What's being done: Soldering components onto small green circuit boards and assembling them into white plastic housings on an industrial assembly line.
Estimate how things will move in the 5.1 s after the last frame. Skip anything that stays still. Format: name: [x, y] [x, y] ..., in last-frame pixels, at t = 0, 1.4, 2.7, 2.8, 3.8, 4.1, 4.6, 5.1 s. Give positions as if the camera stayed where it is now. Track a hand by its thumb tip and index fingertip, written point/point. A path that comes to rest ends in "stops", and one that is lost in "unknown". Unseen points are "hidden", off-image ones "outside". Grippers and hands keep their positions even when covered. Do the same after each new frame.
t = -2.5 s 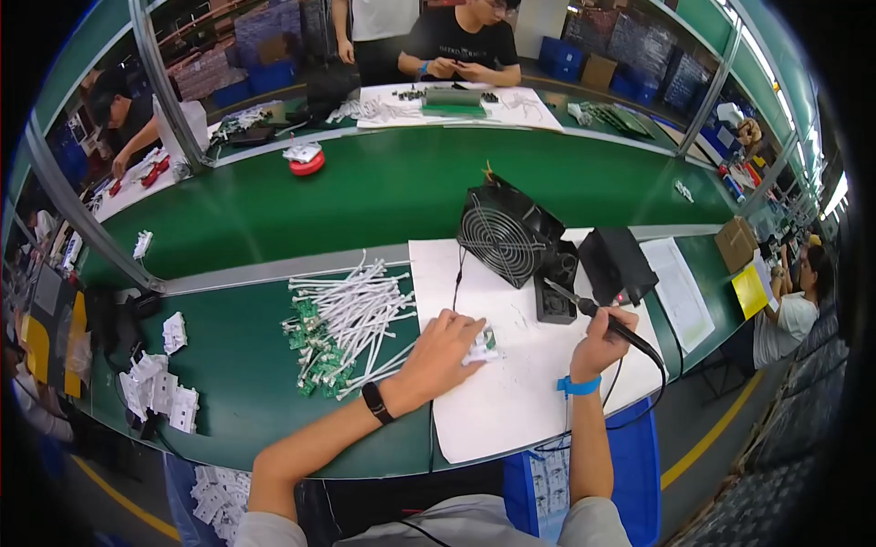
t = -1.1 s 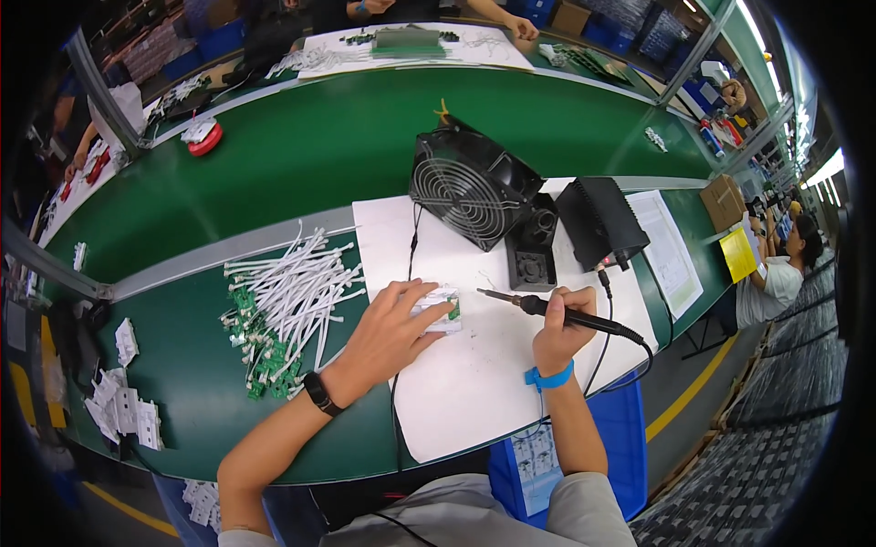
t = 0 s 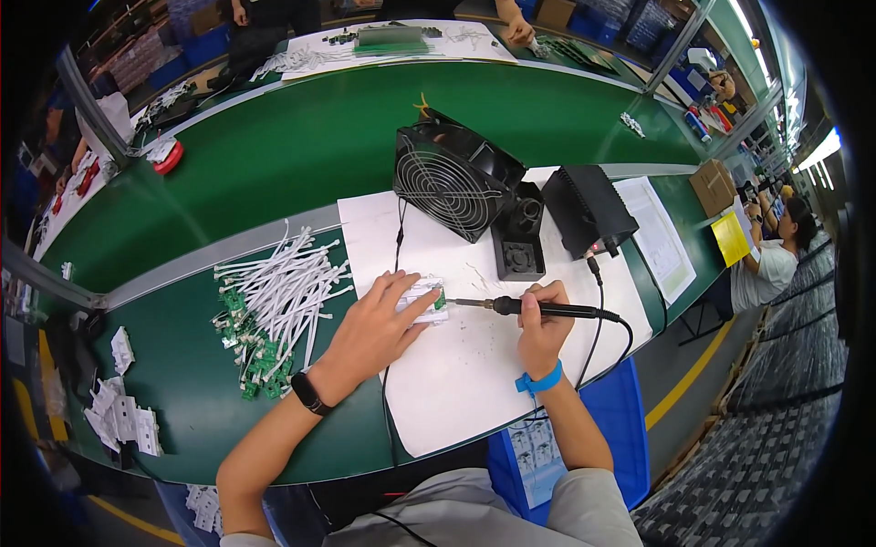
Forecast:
black soldering iron: [528, 306] [538, 305] [543, 305] [540, 307] [533, 312] [541, 314] [536, 310] [553, 308]
white plastic housing with fitted circuit board: [427, 301] [425, 300] [448, 295] stops
left hand: [421, 324]/[436, 291] [421, 327]/[435, 291] [447, 338]/[449, 303] [448, 339]/[450, 304] [457, 339]/[453, 307] unknown
right hand: [525, 291]/[530, 304] [528, 291]/[536, 302] [542, 289]/[551, 304] [540, 291]/[550, 305] [532, 298]/[542, 309] [546, 299]/[551, 310] [539, 293]/[544, 308] [563, 294]/[568, 310]

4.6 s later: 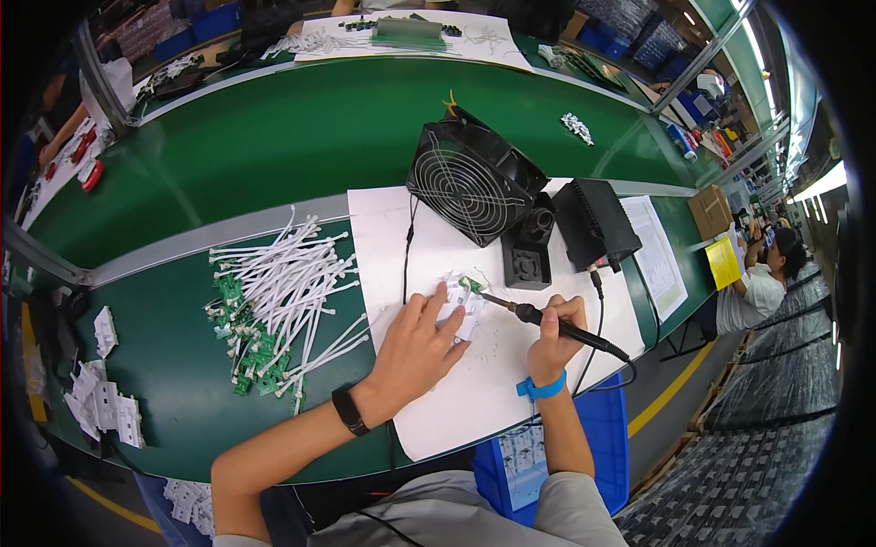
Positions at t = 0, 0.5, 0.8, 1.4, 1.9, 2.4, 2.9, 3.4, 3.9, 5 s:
black soldering iron: [547, 320] [563, 319] [554, 317] [604, 302] [570, 230] stops
white plastic housing with fitted circuit board: [461, 301] [460, 300] [453, 300] [452, 302] [453, 311] [456, 323] [344, 303] [183, 157] [46, 262] [46, 262]
white plastic housing: [130, 420] [130, 420] [130, 420] [130, 420] [130, 420] [130, 420] [130, 420] [130, 420] [130, 420] [133, 400]
right hand: [547, 303]/[550, 318] [569, 305]/[572, 321] [564, 303]/[567, 318] [619, 291]/[612, 300] [555, 214]/[558, 223] [552, 218]/[556, 218] [538, 322]/[539, 316] [473, 375]/[470, 371] [336, 385]/[324, 360] [312, 210]/[312, 215]

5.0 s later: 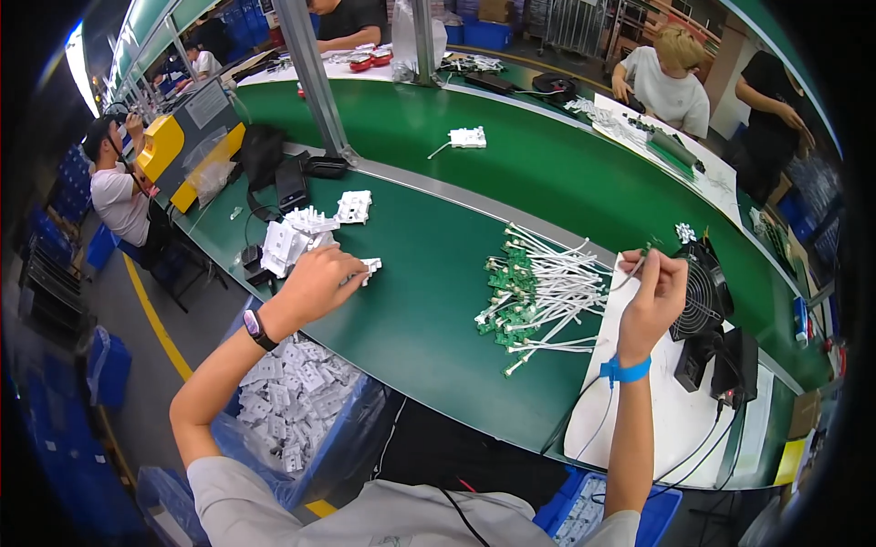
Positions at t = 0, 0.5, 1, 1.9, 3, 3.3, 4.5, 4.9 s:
white plastic housing: [364, 269] [449, 267] [477, 241] [557, 321] [598, 340] [607, 337] [648, 359] [643, 377]
green circuit board with white cable: [642, 256] [611, 298] [620, 316] [581, 314] [610, 331] [619, 346] [628, 363] [631, 371]
left hand: [358, 280]/[358, 272] [420, 293]/[461, 275] [468, 243]/[466, 241] [562, 318]/[547, 310] [605, 341]/[588, 334] [608, 350]/[604, 326] [626, 363]/[647, 336] [616, 372]/[646, 350]
right hand: [646, 253]/[641, 255] [616, 298]/[614, 307] [616, 323]/[623, 317] [568, 336]/[582, 316] [611, 342]/[616, 329] [613, 353]/[622, 349] [629, 366]/[630, 364] [627, 378]/[623, 377]

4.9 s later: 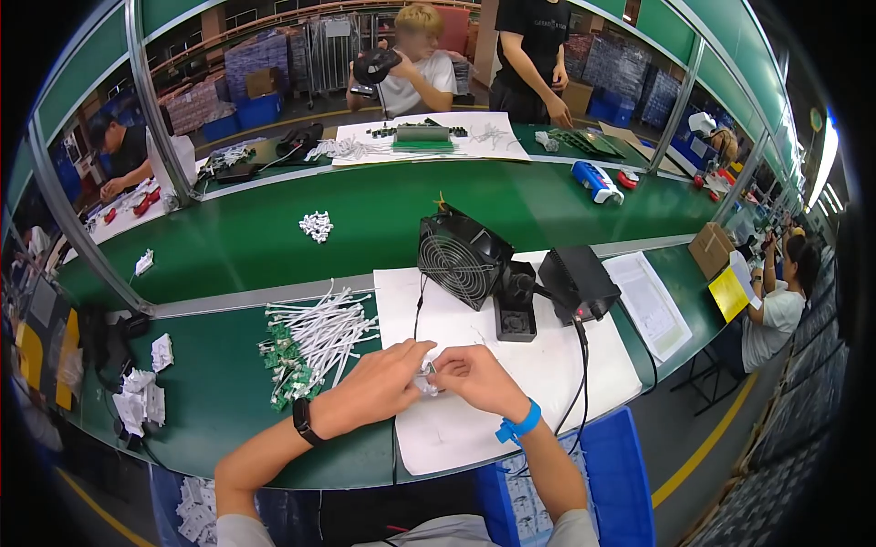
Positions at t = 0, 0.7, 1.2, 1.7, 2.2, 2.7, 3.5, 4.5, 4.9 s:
black soldering iron: [541, 290] [541, 290] [541, 290] [539, 290] [558, 295] [501, 351] [495, 352] [521, 343] [519, 351]
white plastic housing: [427, 375] [408, 382] [424, 363] [430, 369] [429, 363] [424, 364] [427, 365] [438, 359] [437, 359]
green circuit board with white cable: [433, 369] [426, 368] [436, 353] [438, 354] [434, 354] [433, 362] [434, 363] [447, 355] [446, 355]
left hand: [410, 381]/[429, 344] [417, 388]/[426, 350] [429, 357]/[416, 340] [433, 388]/[428, 346] [425, 388]/[430, 358] [411, 390]/[427, 364] [411, 391]/[428, 365] [427, 383]/[437, 358] [425, 383]/[437, 357]
right hand: [430, 379]/[430, 378] [430, 379]/[431, 377] [449, 357]/[451, 350] [520, 297]/[542, 284] [550, 285]/[553, 291] [492, 346]/[501, 349] [487, 348]/[497, 354] [512, 342]/[520, 343] [516, 345]/[522, 351]

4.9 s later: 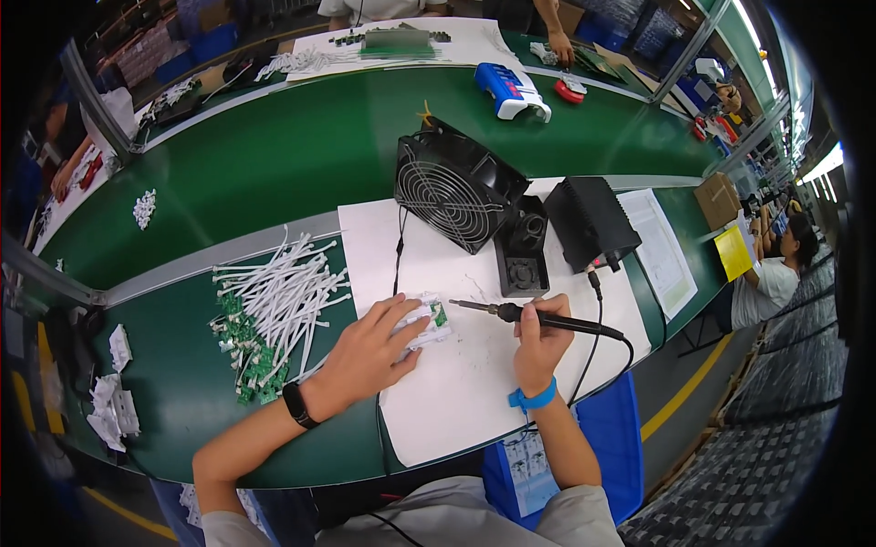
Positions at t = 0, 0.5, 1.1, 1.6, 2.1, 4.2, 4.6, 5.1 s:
black soldering iron: [531, 316] [518, 315] [534, 325] [523, 331] [536, 325] [550, 326] [572, 231] [552, 227]
left hand: [413, 350]/[427, 319] [413, 350]/[425, 321] [410, 348]/[422, 321] [407, 350]/[421, 321] [432, 355]/[425, 321] stops
right hand: [524, 303]/[531, 310] [510, 304]/[517, 309] [529, 310]/[535, 320] [511, 319]/[523, 329] [530, 311]/[539, 319] [554, 311]/[561, 326] [555, 217]/[562, 230] [531, 228]/[547, 220]

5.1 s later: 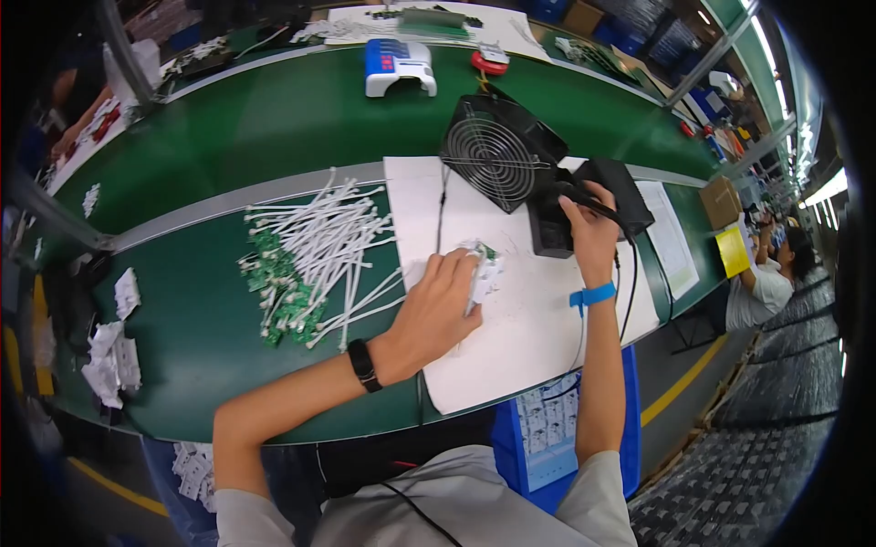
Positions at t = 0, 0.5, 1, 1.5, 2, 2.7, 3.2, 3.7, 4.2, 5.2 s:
white plastic housing: [480, 271] [282, 131] [138, 163] stops
green circuit board with white cable: [487, 253] [286, 145] [141, 179] stops
white plastic housing: hidden hidden [103, 341] [105, 349] [103, 347] [175, 309] [332, 365] [373, 379] [408, 406] [424, 262]
green circuit board with white cable: hidden hidden hidden [327, 348] [345, 260] [372, 257] [367, 301] [380, 326] [417, 361] [444, 245]
left hand: [473, 306]/[472, 261] [296, 149]/[275, 109] [232, 249]/[217, 204] [115, 353]/[103, 331] [117, 347]/[94, 325] [204, 330]/[141, 242] [341, 387]/[360, 325] [355, 411]/[412, 353] [386, 434]/[420, 368] [434, 242]/[421, 245]
right hand: [563, 198]/[576, 194] [495, 294]/[500, 278] [364, 358]/[345, 351] [338, 353]/[337, 343] [344, 271]/[350, 266] [377, 259]/[384, 252] [384, 304]/[384, 292] [397, 329]/[395, 317] [421, 364]/[404, 358] [450, 291]/[447, 257]

